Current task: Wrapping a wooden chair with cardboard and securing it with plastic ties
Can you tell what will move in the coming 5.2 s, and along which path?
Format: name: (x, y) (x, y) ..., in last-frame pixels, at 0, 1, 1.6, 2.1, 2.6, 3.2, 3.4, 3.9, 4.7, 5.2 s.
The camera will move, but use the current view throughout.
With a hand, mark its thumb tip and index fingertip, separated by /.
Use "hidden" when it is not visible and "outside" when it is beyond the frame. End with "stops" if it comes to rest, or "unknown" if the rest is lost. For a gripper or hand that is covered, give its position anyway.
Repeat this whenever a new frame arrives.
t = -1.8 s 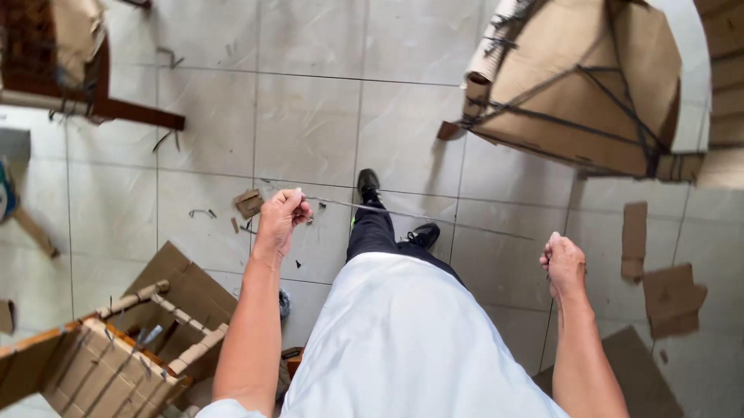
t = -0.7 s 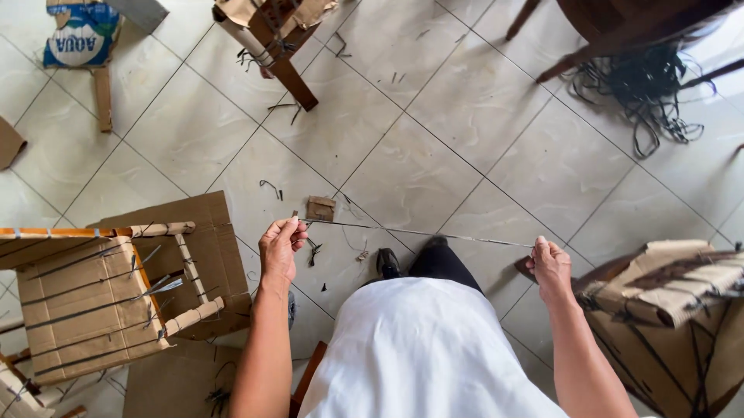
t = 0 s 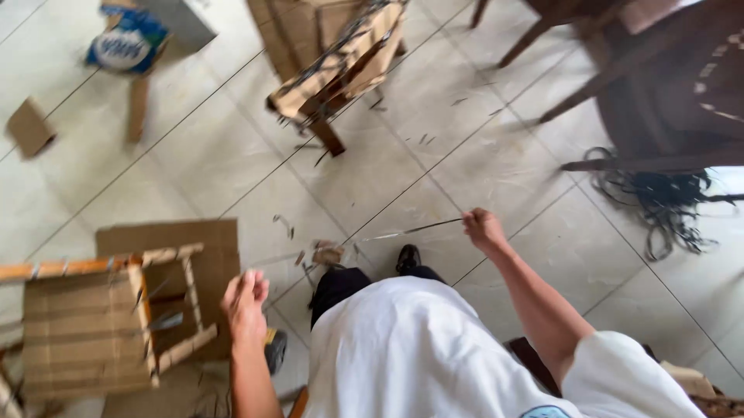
black plastic tie string: (378, 237) (328, 181) (425, 105) outside outside outside outside outside outside hidden
left hand: (249, 277)/(254, 273) (211, 117)/(212, 132) (325, 28)/(331, 35) outside outside outside outside outside outside outside
right hand: (465, 215)/(466, 226) (438, 202)/(429, 215) (521, 125)/(514, 139) outside outside outside outside outside outside outside

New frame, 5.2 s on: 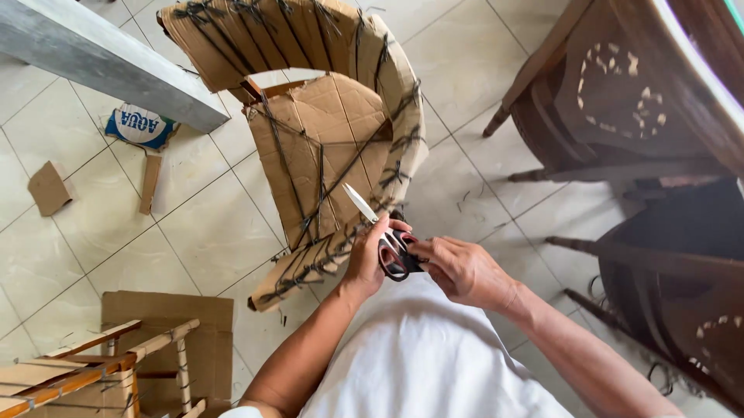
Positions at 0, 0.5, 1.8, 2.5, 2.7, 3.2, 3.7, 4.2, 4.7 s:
black plastic tie string: hidden hidden (23, 308) (48, 173) (54, 137) (114, 120) (155, 108) (184, 100) (228, 105)
scissors with red and black handles: (385, 236) (366, 330) (99, 270) (154, 158) (205, 173) (208, 186) (258, 159) (291, 159) (282, 161)
left hand: (385, 216)/(406, 224) (372, 319)/(388, 322) (14, 320)/(33, 309) (24, 168)/(44, 166) (39, 149)/(60, 148) (72, 123)/(87, 124) (124, 155)/(138, 144) (171, 117)/(180, 101) (221, 108)/(227, 106)
right hand: (426, 263)/(412, 246) (382, 370)/(380, 322) (90, 287)/(111, 272) (143, 168)/(165, 162) (186, 189)/(210, 184) (190, 193)/(212, 198) (243, 170)/(259, 168) (278, 168)/(288, 166) (274, 168)/(280, 169)

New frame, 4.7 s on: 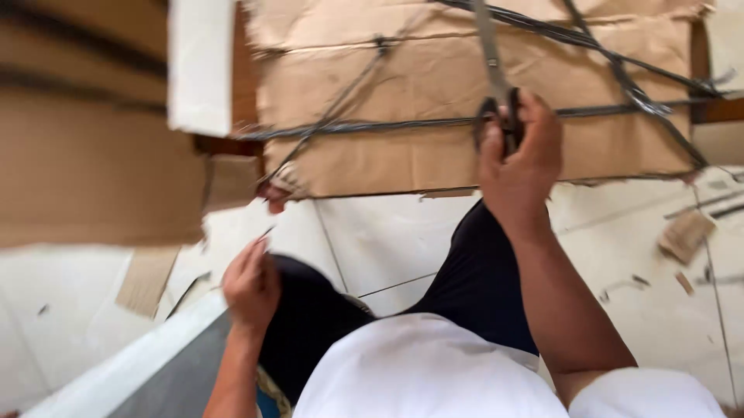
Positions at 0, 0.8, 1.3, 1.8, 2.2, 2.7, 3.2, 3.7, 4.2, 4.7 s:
black plastic tie string: (265, 235) (361, 254) (350, 268) (333, 258) (403, 280) (437, 248) (428, 235) (366, 221) (368, 245) (357, 229)
scissors with red and black handles: (496, 81) (476, 73) (476, 72) (478, 79) stops
left hand: (267, 255)/(266, 237) (369, 274)/(364, 258) (356, 280)/(356, 282) (348, 267)/(348, 259) (245, 246)/(207, 230) (240, 190)/(225, 177) (262, 221)/(208, 174) (243, 205)/(211, 169) (201, 195)/(154, 146) (188, 200)/(199, 198)
right hand: (494, 128)/(522, 94) (490, 108)/(494, 90) (501, 100)/(496, 101) (357, 278)/(346, 243) (395, 188)/(394, 199) (416, 155)/(397, 161) (344, 133)/(346, 127) (242, 132)/(244, 130) (220, 140)/(229, 150) (230, 146)/(237, 150)

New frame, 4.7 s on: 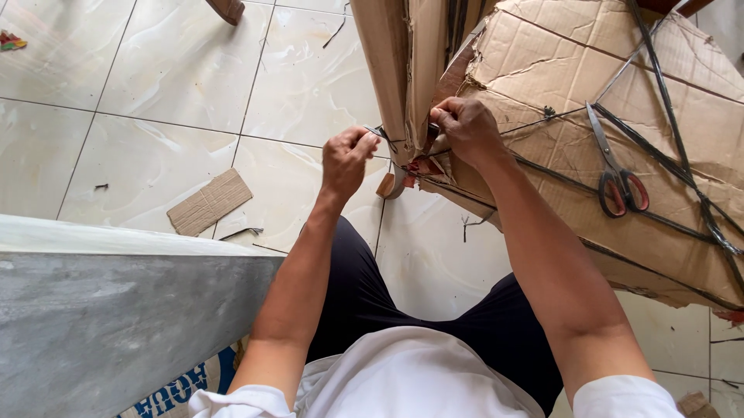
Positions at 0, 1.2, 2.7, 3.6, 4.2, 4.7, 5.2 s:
black plastic tie string: (479, 222) (399, 173) (398, 171) (400, 181) (388, 162) (387, 176) (391, 177)
left hand: (375, 137)/(380, 141) (411, 209)/(416, 211) (398, 175)/(397, 173) (388, 169)/(384, 172) (366, 158)/(366, 161) (372, 186)/(372, 192) (380, 198)/(377, 200)
right hand: (430, 118)/(428, 124) (403, 185)/(402, 183) (427, 183)/(416, 181) (435, 154)/(439, 158) (411, 171)/(409, 171) (416, 167)/(418, 170) (427, 166)/(432, 169)

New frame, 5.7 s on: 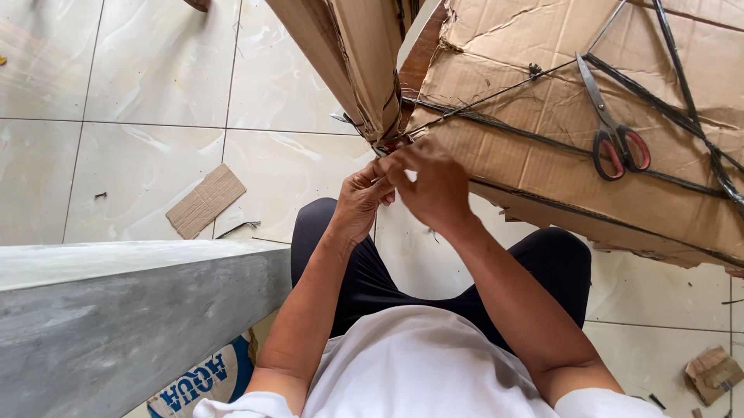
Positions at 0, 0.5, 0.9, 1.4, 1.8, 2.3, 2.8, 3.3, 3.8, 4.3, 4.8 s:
black plastic tie string: (381, 159) (385, 156) (390, 160) (391, 157) (378, 150) (379, 154) (380, 154) (370, 150) (362, 153) (371, 157) (369, 153)
left hand: (395, 178)/(395, 176) (385, 157)/(378, 131) (374, 142)/(380, 135) (386, 146)/(381, 146) (370, 147)/(372, 147) (382, 156)/(379, 157) (379, 155)/(380, 160) (379, 163)/(380, 164) (374, 166)/(376, 166) stops
right hand: (394, 165)/(392, 161) (392, 167)/(389, 169) (399, 169)/(387, 168) (385, 180)/(380, 172) (389, 176)/(374, 161) (387, 186)/(372, 173) (389, 186)/(381, 185) (382, 160)/(373, 151) (373, 145)/(369, 149) (393, 164)/(385, 153) (377, 161)/(365, 157)

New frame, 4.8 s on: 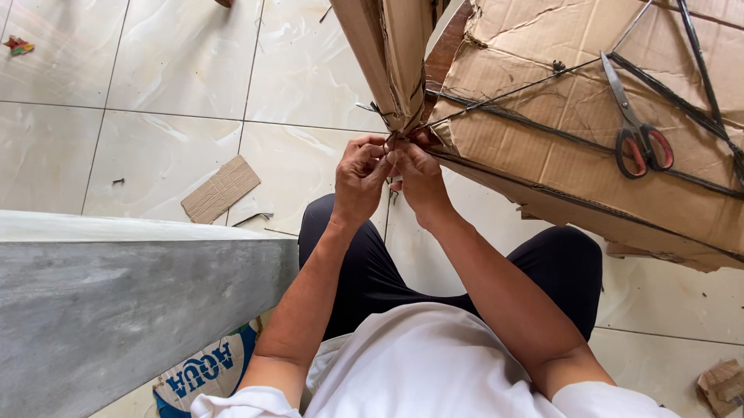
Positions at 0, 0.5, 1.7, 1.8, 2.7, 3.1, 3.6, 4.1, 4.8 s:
black plastic tie string: (389, 144) (391, 144) (400, 148) (400, 145) (398, 140) (395, 145) (395, 143) (380, 147) (427, 197)
left hand: (394, 153)/(392, 160) (390, 152)/(389, 162) (398, 158)/(400, 155) (401, 159)/(403, 156) (391, 141)/(393, 143) (391, 152)/(394, 154) (383, 136)/(386, 139) (366, 139)/(368, 142) (425, 217)/(432, 212)
right hand: (397, 153)/(385, 148) (385, 157)/(376, 168) (416, 150)/(405, 149) (415, 143)/(402, 150) (410, 146)/(404, 155) (414, 146)/(408, 157) (411, 150)/(400, 166) (393, 150)/(386, 151) (455, 171)/(442, 176)

